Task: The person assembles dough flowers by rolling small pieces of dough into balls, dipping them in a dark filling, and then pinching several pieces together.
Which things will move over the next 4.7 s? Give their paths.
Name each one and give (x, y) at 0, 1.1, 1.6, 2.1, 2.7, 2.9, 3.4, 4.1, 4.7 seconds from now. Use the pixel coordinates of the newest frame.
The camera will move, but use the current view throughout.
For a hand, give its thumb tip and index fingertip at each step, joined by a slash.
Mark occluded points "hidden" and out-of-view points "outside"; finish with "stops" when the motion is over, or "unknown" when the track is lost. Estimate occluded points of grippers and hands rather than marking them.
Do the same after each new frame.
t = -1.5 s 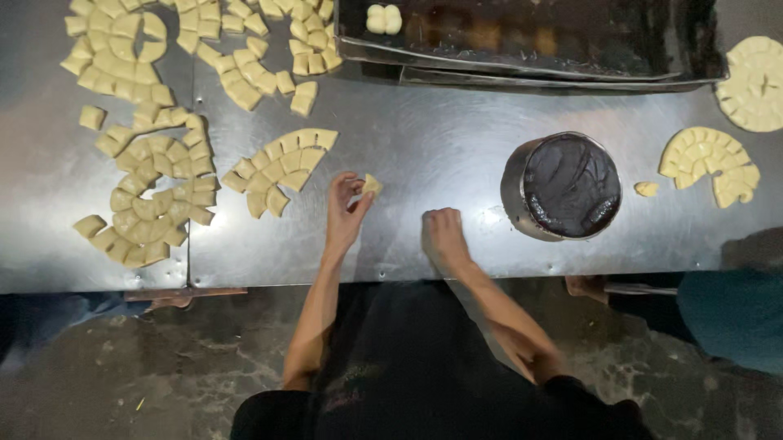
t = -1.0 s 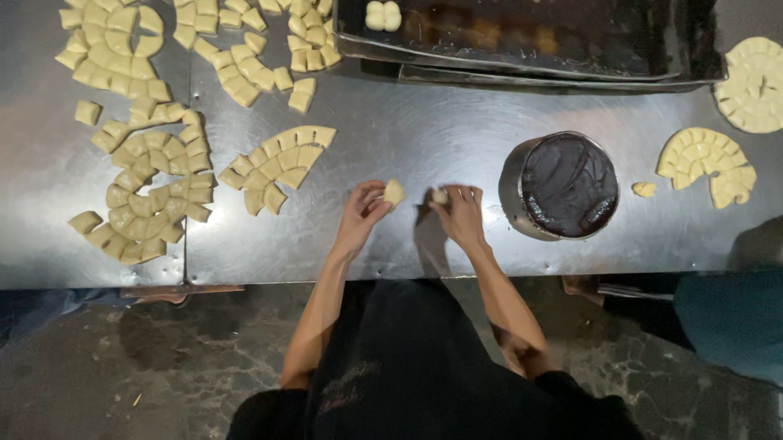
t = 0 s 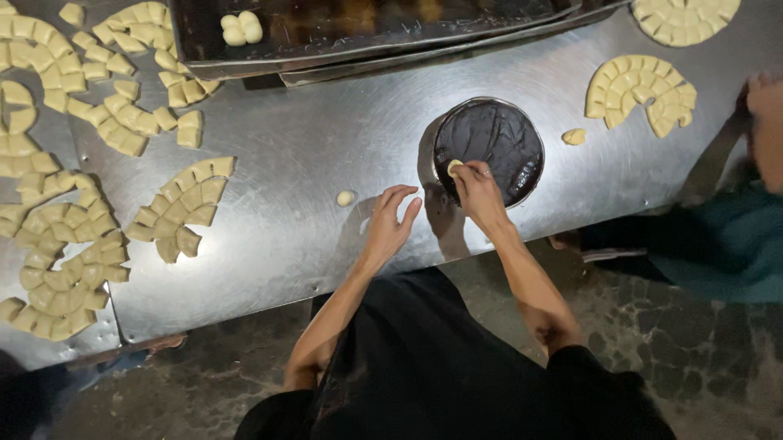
small dough piece: (455, 167) (348, 197) (306, 193) (312, 220) hidden hidden hidden hidden (376, 208)
small dough piece: (138, 231) (138, 231) (138, 231) (138, 231) (138, 231) (138, 231) (189, 228) (381, 206) (476, 174)
left hand: (419, 202)/(415, 188) (327, 221)/(318, 193) (286, 207)/(292, 189) (259, 246)/(236, 231) (184, 265)/(179, 260) (148, 230)/(140, 231) (196, 226)/(184, 217) (376, 206)/(375, 197) (422, 200)/(424, 192)
right hand: (457, 179)/(456, 170) (338, 205)/(325, 188) (285, 213)/(273, 201) (318, 239)/(306, 233) (293, 234)/(281, 226) (295, 239)/(288, 230) (328, 232)/(324, 222) (385, 215)/(381, 197) (478, 185)/(476, 174)

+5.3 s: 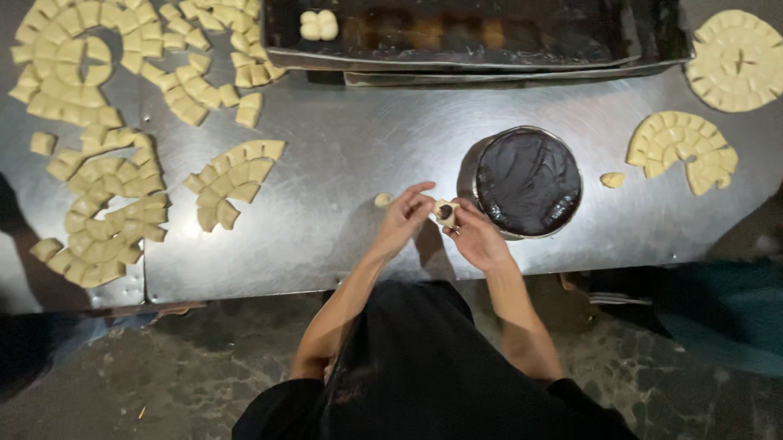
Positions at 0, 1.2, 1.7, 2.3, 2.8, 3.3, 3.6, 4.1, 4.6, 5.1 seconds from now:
small dough piece: (445, 214) (298, 213) hidden hidden hidden hidden (400, 240) stops
small dough piece: (207, 218) (207, 218) (207, 218) (202, 222) (232, 235) (400, 240) (445, 239) (506, 217) (471, 233) (407, 222)
left hand: (429, 206)/(431, 185) (268, 235)/(257, 220) (189, 246)/(185, 236) (203, 225)/(194, 228) (232, 242)/(223, 235) (389, 246)/(390, 217) (437, 236)/(434, 224) (458, 238)/(460, 224) (458, 228)/(463, 208) (394, 235)/(397, 204)
right hand: (460, 211)/(452, 202) (284, 230)/(279, 222) (293, 235)/(288, 225) (304, 242)/(301, 234) (329, 252)/(332, 240) (410, 243)/(409, 228) (458, 242)/(449, 230) (512, 221)/(509, 215) (486, 227)/(476, 219) (413, 236)/(408, 222)

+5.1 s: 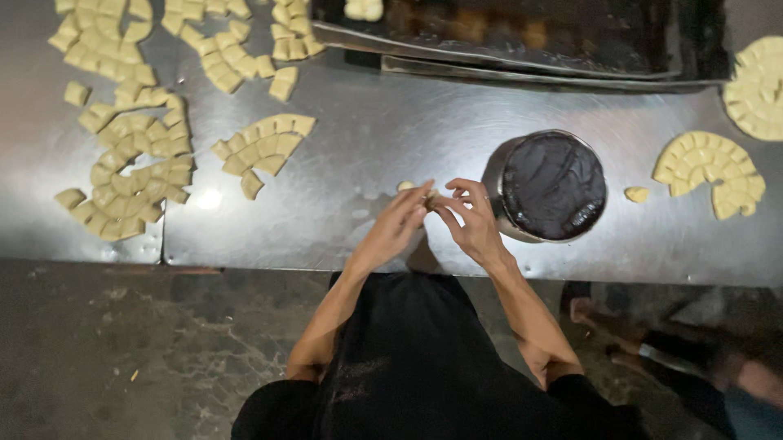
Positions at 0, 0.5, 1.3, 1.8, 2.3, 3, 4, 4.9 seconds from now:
small dough piece: (417, 222) (417, 222) (417, 222) (417, 222) (417, 222) (417, 225) (412, 207) hidden
small dough piece: (432, 199) (352, 200) (344, 208) hidden hidden (399, 201) (398, 205) hidden
left hand: (420, 209)/(426, 179) (344, 206)/(356, 190) (300, 205)/(296, 189) (282, 207)/(284, 194) (317, 214)/(318, 201) (399, 206)/(409, 185) (394, 211)/(398, 187) (419, 198)/(385, 156)
right hand: (438, 212)/(436, 198) (342, 205)/(339, 194) (348, 199)/(348, 197) (337, 231)/(332, 215) (356, 212)/(356, 204) (414, 231)/(429, 220) (403, 210)/(403, 188) (458, 183)/(444, 178)

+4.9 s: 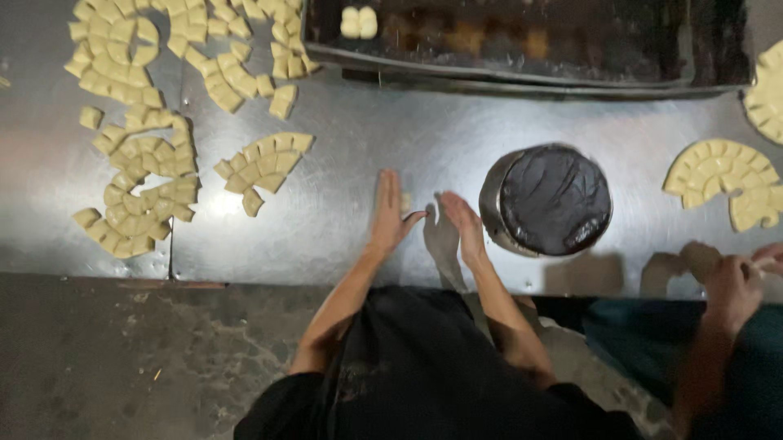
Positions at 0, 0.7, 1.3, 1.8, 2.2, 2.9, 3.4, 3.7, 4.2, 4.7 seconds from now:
small dough ball: (405, 199) (419, 106) (431, 26) stops
small dough piece: (252, 202) (252, 202) (252, 202) (265, 183) (432, 214) (528, 238) (484, 235) (442, 219) (406, 212) (400, 205)
left hand: (423, 218)/(388, 177) (451, 38)/(443, 17) (294, 213)/(270, 213) (268, 184)/(260, 177) (427, 219)/(432, 201) (489, 232)/(493, 222) (472, 229)/(478, 215) (422, 220)/(432, 199) (399, 219)/(412, 202) (396, 217)/(393, 205)
right hand: (462, 202)/(449, 195) (469, 189)/(448, 191) (405, 199)/(395, 201) (328, 227)/(324, 224) (441, 222)/(437, 208) (534, 241)/(533, 234) (505, 237)/(498, 223) (450, 234)/(444, 220) (404, 229)/(399, 211) (402, 218)/(407, 202)

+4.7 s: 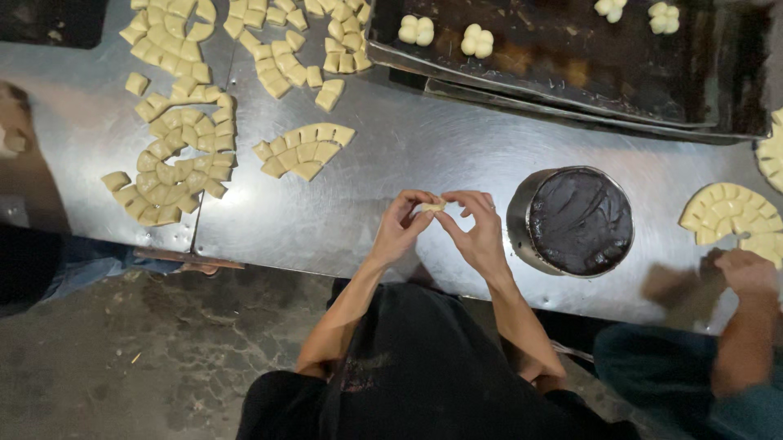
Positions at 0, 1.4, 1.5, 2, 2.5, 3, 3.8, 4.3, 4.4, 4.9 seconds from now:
small dough piece: (432, 205) hidden hidden (431, 230) stops
small dough piece: (263, 150) (272, 132) (293, 138) (431, 237) (525, 253) (543, 243) (462, 246) (364, 234) (346, 231) (346, 214)
left hand: (430, 215)/(428, 204) (272, 142)/(258, 131) (292, 149)/(280, 131) (422, 236)/(424, 228) (502, 249)/(506, 248) (503, 248)/(506, 243) (443, 266)/(456, 234) (365, 239)/(368, 225) (354, 234)/(353, 222) (313, 232)/(302, 205)
right hand: (438, 217)/(444, 201) (414, 221)/(413, 210) (413, 231)/(412, 219) (429, 243)/(429, 226) (535, 258)/(532, 246) (549, 242)/(546, 236) (461, 254)/(466, 241) (372, 238)/(371, 228) (355, 239)/(352, 229) (349, 228)/(344, 220)

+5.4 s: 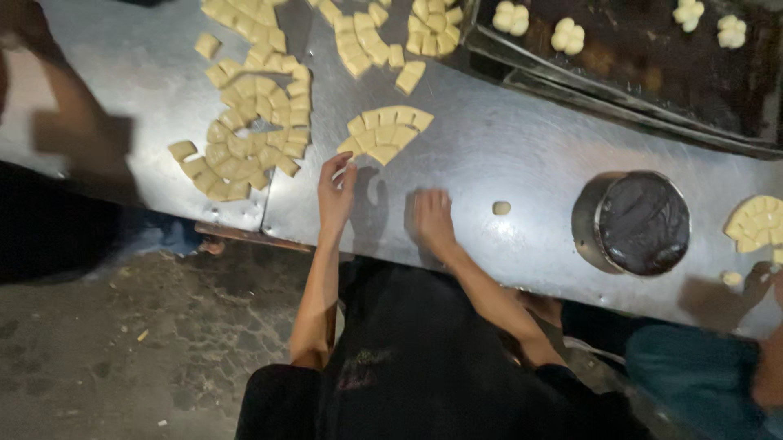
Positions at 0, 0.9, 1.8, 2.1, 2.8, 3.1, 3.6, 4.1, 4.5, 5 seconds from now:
small dough piece: (349, 148) (362, 130) (544, 226) (590, 238) (601, 236) (591, 220) (551, 217) (470, 207) (450, 191) hidden
left hand: (350, 167)/(347, 157) (365, 139)/(358, 126) (547, 222)/(543, 214) (588, 239)/(587, 231) (604, 237)/(610, 219) (583, 210)/(584, 189) (544, 223)/(552, 202) (469, 207)/(473, 198) (449, 204)/(446, 185) (348, 172)/(340, 163)
right hand: (423, 208)/(422, 198) (451, 213)/(451, 202) (562, 231)/(555, 217) (611, 242)/(602, 230) (627, 237)/(617, 228) (618, 237)/(616, 220) (568, 221)/(575, 213) (491, 214)/(492, 203) (456, 201)/(456, 193) (424, 205)/(423, 197)

